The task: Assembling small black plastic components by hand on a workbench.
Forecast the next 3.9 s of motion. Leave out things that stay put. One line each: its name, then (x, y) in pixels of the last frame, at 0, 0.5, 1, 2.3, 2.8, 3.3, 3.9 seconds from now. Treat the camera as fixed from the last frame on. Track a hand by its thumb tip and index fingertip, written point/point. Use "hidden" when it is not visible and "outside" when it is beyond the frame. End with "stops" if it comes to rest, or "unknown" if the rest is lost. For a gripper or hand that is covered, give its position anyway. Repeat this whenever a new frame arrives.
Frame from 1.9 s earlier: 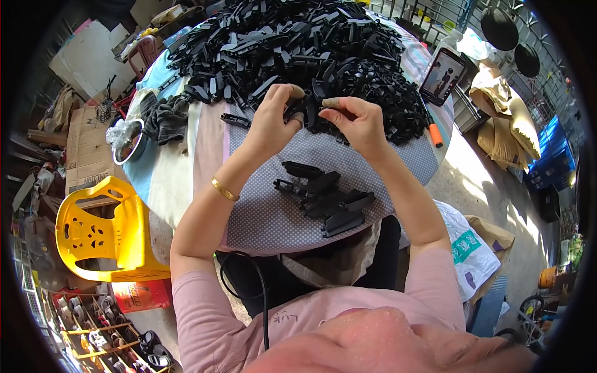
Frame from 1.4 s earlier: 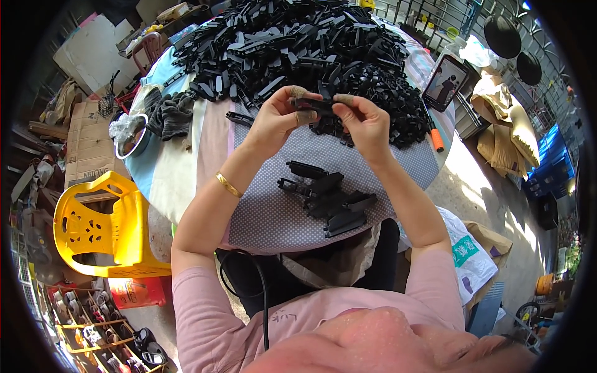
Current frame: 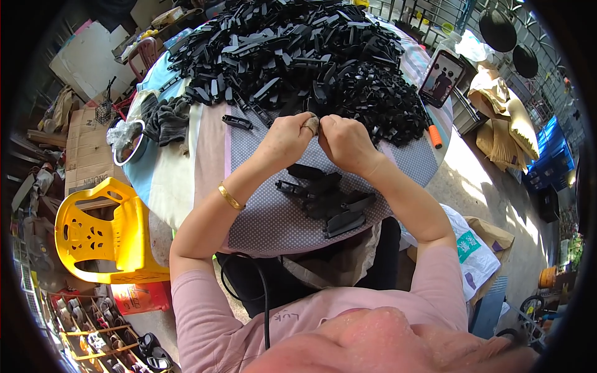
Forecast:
long black plastic shell: (317, 129) (319, 127) (307, 131) (305, 169) stops
long black plastic shell: hidden hidden hidden (303, 113) (313, 114) (314, 121) (313, 116)
left hand: (311, 120)/(313, 120) (317, 116)/(319, 116) (313, 110)/(321, 105) (297, 123)/(304, 106) (313, 124)/(311, 112) (314, 122)/(321, 108) (314, 118)/(317, 107)
right hand: (319, 133)/(326, 131) (316, 131)/(326, 130) (320, 123)/(318, 119) (328, 117)/(328, 108) (328, 108)/(327, 99) (327, 113)/(331, 106) (326, 117)/(328, 112)

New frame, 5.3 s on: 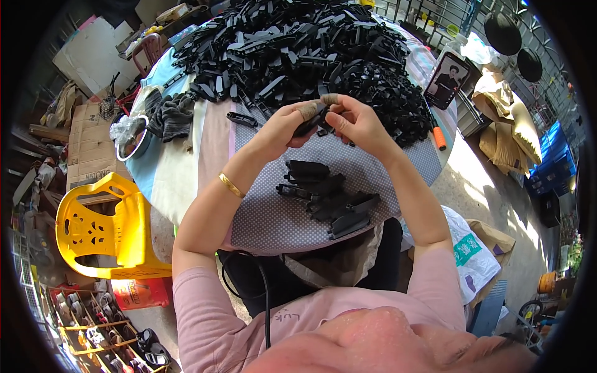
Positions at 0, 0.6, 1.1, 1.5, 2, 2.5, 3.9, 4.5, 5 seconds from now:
long black plastic shell: (311, 123) (310, 166) stops
long black plastic shell: hidden hidden (303, 108) (307, 113) (320, 121) (319, 123) (320, 126) (321, 128) (313, 131)
left hand: (314, 108)/(326, 108) (314, 164)/(313, 160) (297, 119)/(293, 107) (298, 100)/(312, 101) (319, 115)/(324, 106) (318, 114)/(324, 111) (317, 122)/(315, 127) (317, 122)/(316, 125) (317, 115)/(325, 101)
right hand: (324, 118)/(325, 111) (324, 134)/(318, 127) (325, 116)/(325, 106) (326, 115)/(325, 108) (334, 109)/(337, 105) (332, 112)/(337, 110) (324, 132)/(330, 132) (325, 133)/(329, 132) (324, 124)/(319, 118)

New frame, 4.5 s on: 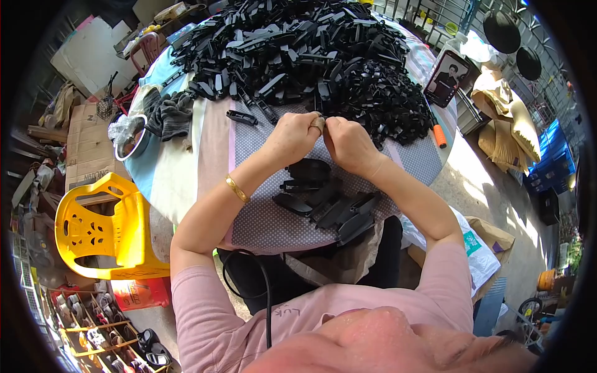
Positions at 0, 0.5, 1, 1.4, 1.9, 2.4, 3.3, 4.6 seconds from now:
long black plastic shell: (323, 126) (315, 129) (317, 174) (314, 186) stops
long black plastic shell: (268, 112) (268, 112) (268, 112) (271, 116) (315, 107) (322, 120) (324, 124) (314, 124)
left hand: (319, 120)/(318, 123) (319, 112)/(327, 99) (322, 182)/(334, 169) (263, 118)/(275, 110) (319, 114)/(316, 105) (317, 113)/(328, 108) (320, 116)/(318, 123) (318, 108)/(328, 106)
right hand: (327, 130)/(331, 130) (326, 122)/(321, 115) (348, 136)/(346, 129) (341, 129)/(337, 120) (335, 105)/(331, 102) (335, 112)/(336, 107) (324, 128)/(332, 124) (329, 118)/(326, 114)

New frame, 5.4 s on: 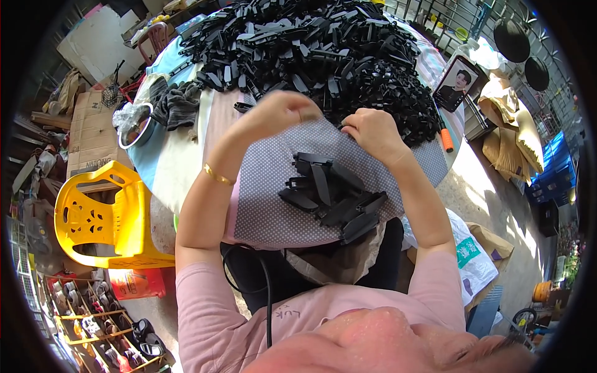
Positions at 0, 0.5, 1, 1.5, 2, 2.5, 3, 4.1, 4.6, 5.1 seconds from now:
long black plastic shell: hidden (305, 92) (330, 114) (330, 116) (329, 126) (332, 124) (327, 122) (329, 179) stops
long black plastic shell: (244, 108) (244, 108) (244, 108) (244, 108) (244, 108) (244, 108) (244, 108) (302, 99) (324, 105) (337, 119)
left hand: (309, 121)/(311, 116) (312, 98)/(308, 92) (339, 125)/(333, 116) (334, 130)/(324, 110) (323, 143)/(315, 125) (326, 141)/(320, 122) (333, 140)/(327, 129) (297, 113)/(301, 97) (317, 102)/(328, 91) (333, 109)/(340, 99)
right hand: (345, 131)/(348, 124) (348, 105)/(349, 97) (343, 111)/(346, 106) (337, 115)/(343, 113) (335, 132)/(341, 130) (336, 130)/(341, 130) (335, 123)/(332, 107) (340, 109)/(338, 100) (335, 115)/(333, 106) (342, 110)/(348, 108)

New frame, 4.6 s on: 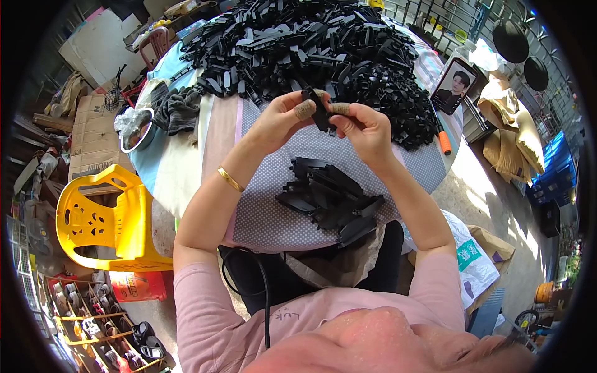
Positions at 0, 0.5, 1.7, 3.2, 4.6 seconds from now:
long black plastic shell: (317, 110) (329, 124) (325, 126) (326, 123) (324, 133)
left hand: (313, 107)/(324, 95) (329, 113)/(336, 103) (330, 120)/(328, 124) (333, 104)/(336, 100) (341, 114)/(346, 111)
right hand: (331, 120)/(330, 110) (338, 114)/(344, 112) (332, 132)/(334, 129) (341, 115)/(336, 107) (338, 128)/(335, 118)

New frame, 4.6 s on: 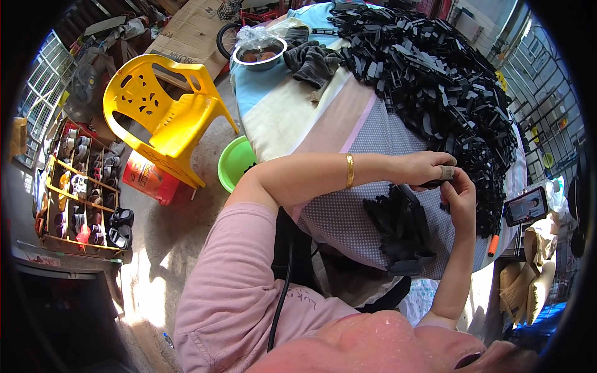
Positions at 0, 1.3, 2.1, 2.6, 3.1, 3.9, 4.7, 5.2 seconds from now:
long black plastic shell: (436, 180) (417, 201) hidden hidden hidden hidden hidden hidden
long black plastic shell: hidden hidden (411, 124) (424, 157) (420, 149) (427, 166) (431, 171) (435, 168)
left hand: (451, 174)/(452, 172) (415, 220)/(427, 218) (407, 131)/(414, 117) (419, 158)/(432, 146) (430, 133)/(436, 137) (435, 153)/(442, 158) (441, 163)/(445, 160) (438, 165)/(441, 155)
right hand: (441, 181)/(441, 171) (450, 167)/(451, 161) (420, 183)/(424, 180) (423, 177)/(424, 172) (436, 168)/(441, 159) (444, 169)/(448, 165) (443, 172)/(449, 169) (433, 173)/(438, 177)

